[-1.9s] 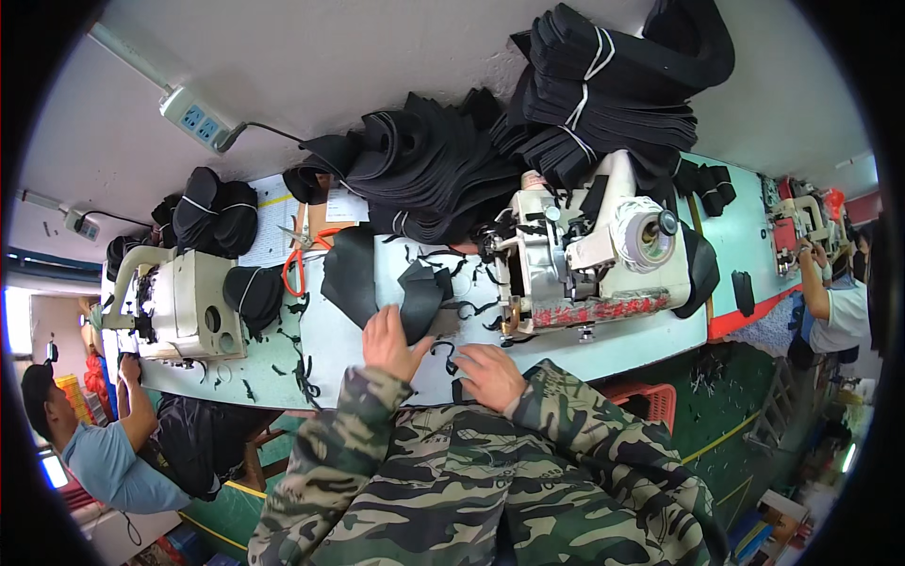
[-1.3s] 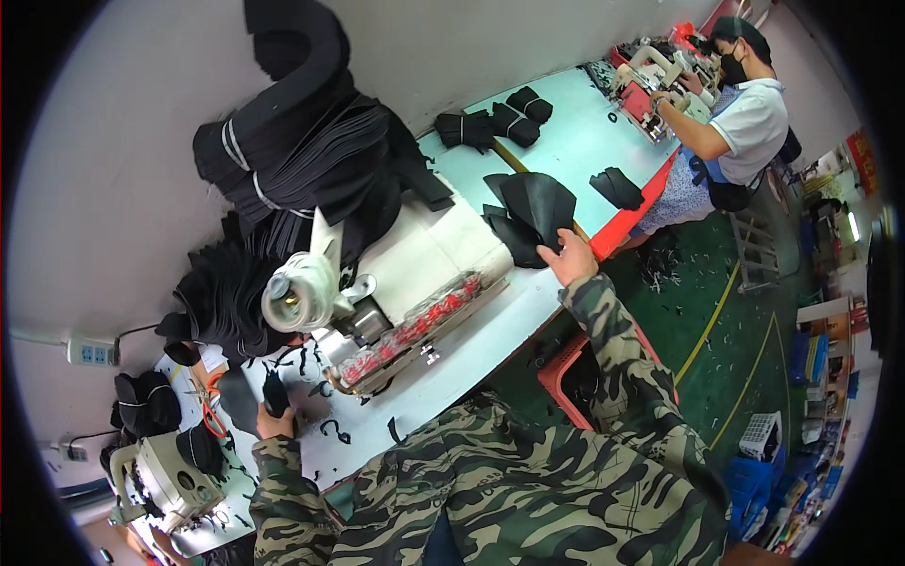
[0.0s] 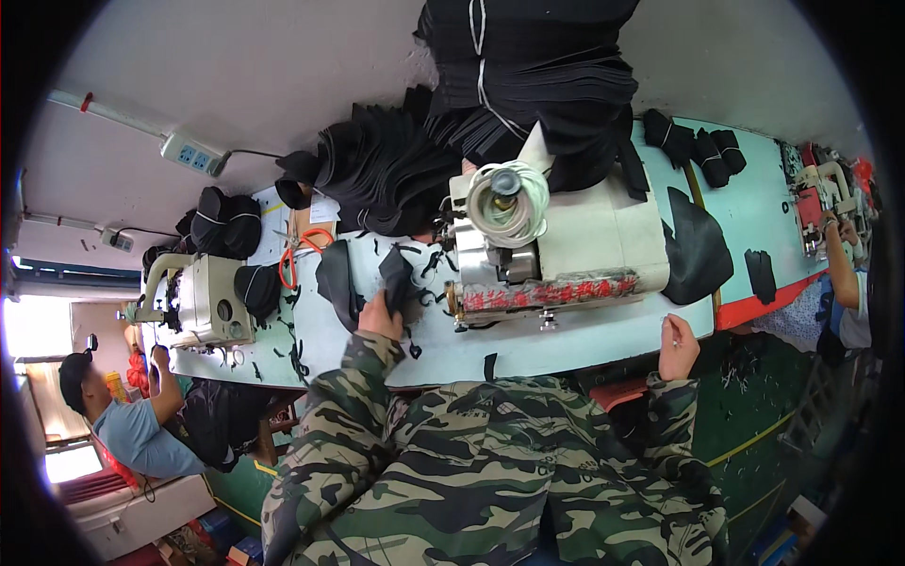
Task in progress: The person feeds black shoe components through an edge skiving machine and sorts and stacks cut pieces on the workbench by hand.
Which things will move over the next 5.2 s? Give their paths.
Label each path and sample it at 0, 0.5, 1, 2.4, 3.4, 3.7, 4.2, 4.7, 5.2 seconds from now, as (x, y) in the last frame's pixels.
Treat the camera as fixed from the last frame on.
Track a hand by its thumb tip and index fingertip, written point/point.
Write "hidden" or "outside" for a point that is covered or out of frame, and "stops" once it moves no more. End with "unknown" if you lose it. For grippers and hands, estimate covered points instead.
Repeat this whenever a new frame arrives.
curved black shoe piece: hidden (398, 289) (355, 271) (476, 292) (574, 246) (787, 237) (711, 258) stops
curved black shoe piece: hidden hidden hidden hidden hidden (394, 298) (386, 290) (458, 312) (429, 273)
left hand: (396, 313)/(381, 287) (353, 298)/(357, 291) (359, 292)/(348, 266) (474, 277)/(469, 282) (460, 280)/(456, 281) (400, 325)/(381, 295) (381, 306)/(371, 305) (457, 295)/(457, 298) (447, 268)/(447, 264)
right hand: (668, 324)/(670, 317) (408, 335)/(405, 309) (404, 310)/(409, 291) (487, 323)/(484, 309) (599, 254)/(588, 264) (787, 230)/(784, 219) (669, 302)/(669, 282) (509, 336)/(499, 316) (500, 323)/(492, 314)

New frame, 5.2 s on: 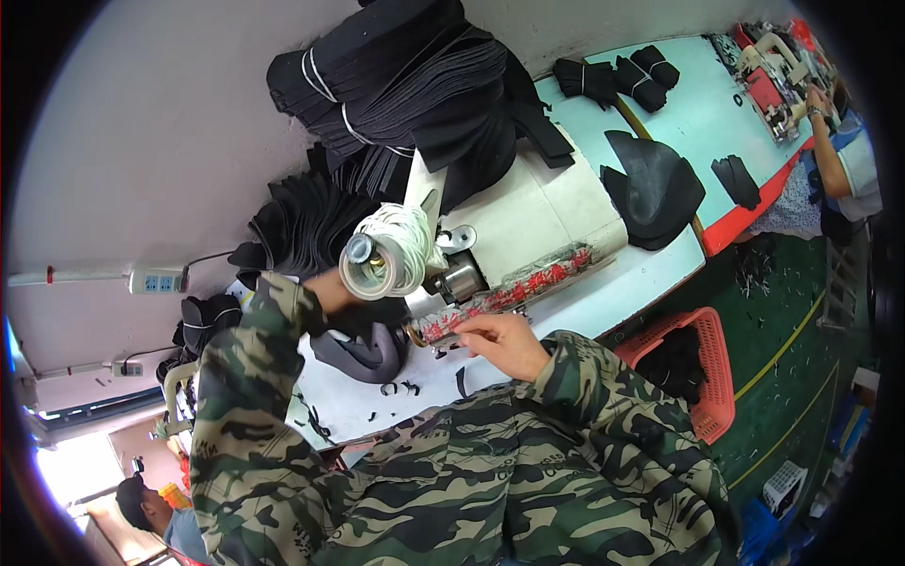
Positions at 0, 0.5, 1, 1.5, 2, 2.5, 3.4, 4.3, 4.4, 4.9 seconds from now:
curved black shoe piece: (379, 317) (452, 297) (462, 260) (642, 285) (529, 313) (520, 323) (565, 199) (585, 243) (557, 240) hidden
curved black shoe piece: hidden hidden hidden (422, 339) (433, 345) (426, 316) (539, 272) hidden hidden hidden
curved black shoe piece: hidden hidden hidden hidden hidden hidden (421, 339) (449, 263) (445, 264) (525, 280)
left hand: (393, 307)/(394, 302) (419, 261)/(418, 247) (429, 283)/(427, 267) (421, 324)/(422, 325) (439, 321)/(443, 322) (425, 282)/(426, 264) (415, 334)/(424, 324) (418, 258)/(419, 249) (420, 263)/(422, 254) (413, 327)/(425, 325)
right hand: (465, 338)/(456, 331) (504, 331)/(497, 324) (458, 262)/(469, 239) (694, 239)/(689, 192) (458, 340)/(465, 342) (521, 288)/(521, 284) (575, 226)/(562, 208) (550, 272)/(555, 257) (490, 291)/(515, 268) (573, 217)/(559, 201)

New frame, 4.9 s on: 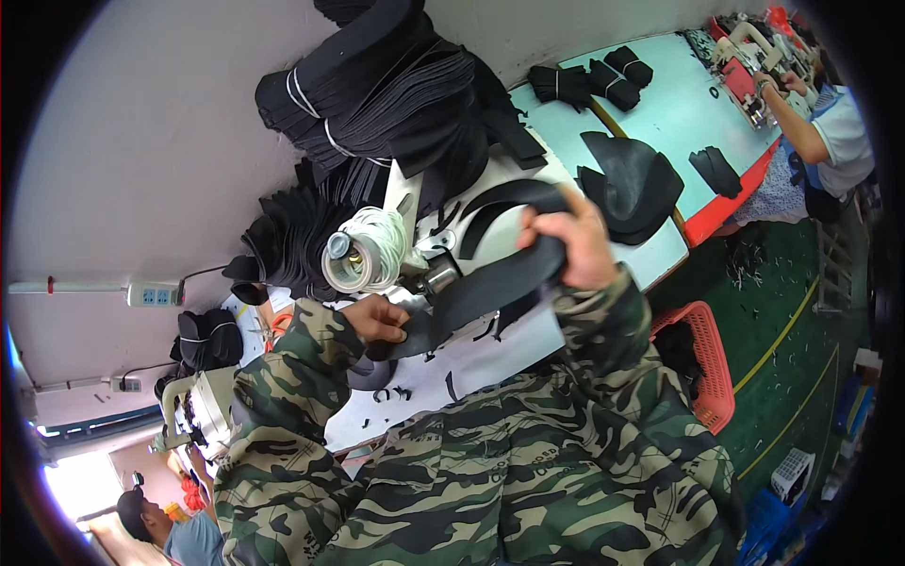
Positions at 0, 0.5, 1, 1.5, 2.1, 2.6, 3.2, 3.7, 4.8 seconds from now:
curved black shoe piece: (502, 279) (506, 249) (508, 228) hidden hidden hidden hidden hidden hidden
curved black shoe piece: (402, 338) (430, 311) (441, 296) (673, 211) (647, 180) stops
curved black shoe piece: hidden hidden hidden hidden hidden (355, 346) (413, 321) (429, 284) (642, 261)
left hand: (402, 335)/(413, 333) (412, 282)/(407, 267) (412, 291)/(413, 280) (394, 368)/(363, 346) (358, 364)/(348, 369) (341, 339)/(350, 341) (407, 299)/(400, 270) (408, 304)/(401, 268) (359, 356)/(354, 362)
right hand: (543, 215)/(530, 203) (661, 235)/(651, 214) (454, 279)/(472, 266) (708, 150)/(700, 136) (610, 247)/(604, 221) (492, 355)/(473, 323) (435, 341)/(426, 327) (468, 262)/(477, 257) (661, 236)/(653, 189)

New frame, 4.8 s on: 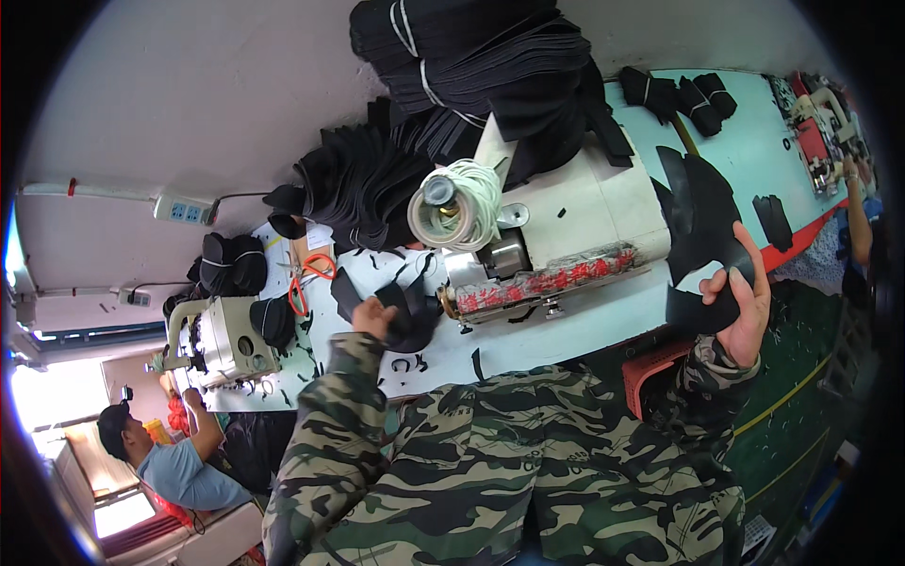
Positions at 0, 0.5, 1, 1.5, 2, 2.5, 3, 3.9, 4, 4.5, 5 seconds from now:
curved black shoe piece: (711, 290) (697, 308) (640, 252) (630, 199) hidden hidden hidden hidden hidden hidden hidden
curved black shoe piece: (404, 314) (466, 289) (500, 237) (598, 271) (716, 288) (673, 297) (601, 228) hidden hidden hidden hidden
curved black shoe piece: hidden hidden hidden (460, 316) (450, 311) (479, 284) (495, 253) (653, 283) (682, 286) (685, 316) (678, 270)
curved black shoe piece: hidden hidden hidden hidden hidden hidden hidden (412, 307) (393, 312) (462, 288) (461, 288)
left hand: (392, 307)/(385, 312) (460, 269)/(463, 265) (466, 235)/(465, 224) (460, 300)/(472, 302) (447, 295)/(452, 291) (466, 248)/(467, 233) (470, 255)/(472, 237) (410, 315)/(393, 311) (396, 313)/(386, 308) (463, 284)/(458, 269) (467, 241)/(466, 220)
right hand: (736, 272)/(738, 224) (724, 275)/(721, 248) (606, 268)/(609, 256) (646, 227)/(634, 207) (734, 266)/(744, 228) (694, 268)/(684, 250) (532, 255)/(551, 247) (695, 253)/(690, 199) (714, 257)/(716, 210) (729, 274)/(721, 256) (679, 261)/(671, 246)

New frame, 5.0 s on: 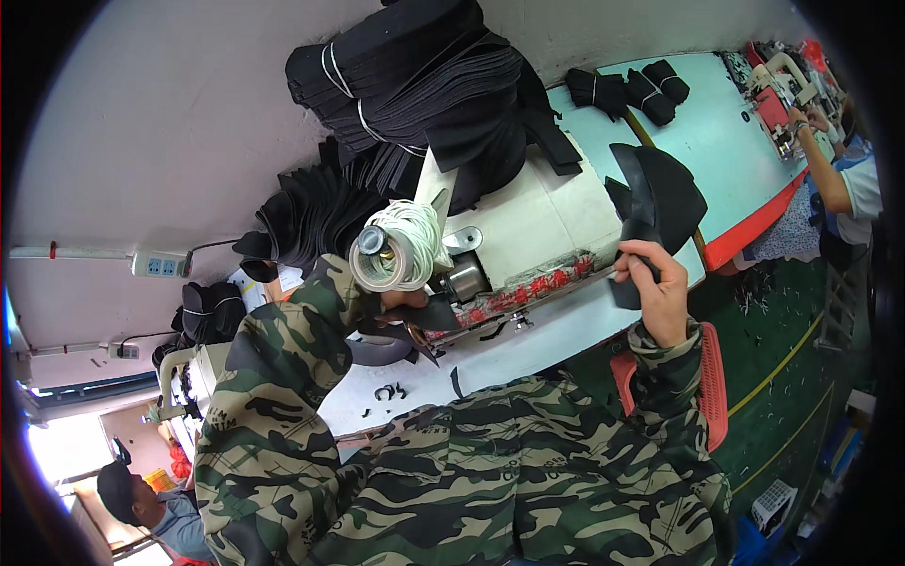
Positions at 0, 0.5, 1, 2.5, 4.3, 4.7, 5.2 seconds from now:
curved black shoe piece: (633, 269) (582, 248) hidden hidden hidden hidden hidden
curved black shoe piece: (428, 314) (450, 266) (559, 269) (663, 203) (663, 203) (663, 203) hidden
curved black shoe piece: (376, 351) (383, 330) (390, 310) (450, 371) (507, 333) (633, 280) (651, 245)
left hand: (424, 270)/(422, 248) (417, 254)/(417, 231) (385, 292)/(377, 289) (433, 363)/(443, 363) (474, 310)/(480, 313) (597, 301)/(587, 319) (632, 286)/(617, 295)
right hand: (634, 260)/(623, 246) (529, 281)/(535, 266) (588, 226)/(584, 220) (459, 359)/(451, 329) (523, 325)/(517, 304) (623, 301)/(614, 295) (651, 263)/(643, 254)

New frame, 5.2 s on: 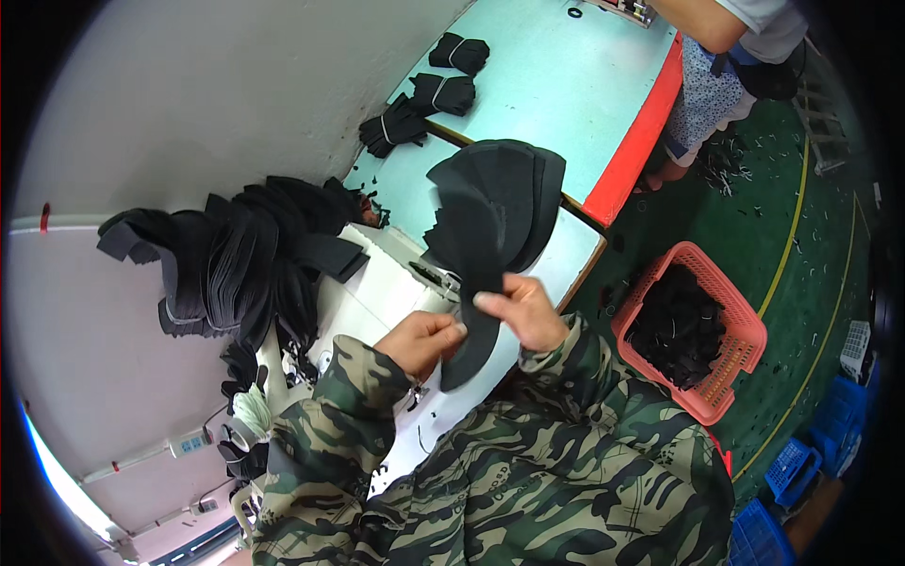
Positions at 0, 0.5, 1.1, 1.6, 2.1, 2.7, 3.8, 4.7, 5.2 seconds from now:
stack of curved black shoe pieces: (502, 202) (502, 202) (526, 246) (498, 311) (491, 430) (451, 464) (540, 359) (609, 367) (678, 336)
curved black shoe piece: (478, 276) (510, 205) hidden hidden hidden hidden hidden hidden hidden
white tying string: hidden hidden hidden hidden hidden hidden (530, 416) (587, 410) (677, 333)
left hand: (464, 336)/(461, 347) (512, 344)/(513, 314) (499, 295)/(515, 299) (476, 325)/(497, 316) (468, 463)/(431, 420) (362, 387)/(361, 383) (509, 493)/(520, 466) (588, 458)/(591, 443) (459, 397)/(457, 384)
right hand: (481, 298)/(472, 292) (543, 245)/(550, 215) (511, 300)/(505, 287) (526, 367)/(531, 335) (455, 448)/(444, 432) (435, 495)/(440, 457) (543, 361)/(553, 342) (599, 384)/(604, 372) (668, 349)/(668, 347)

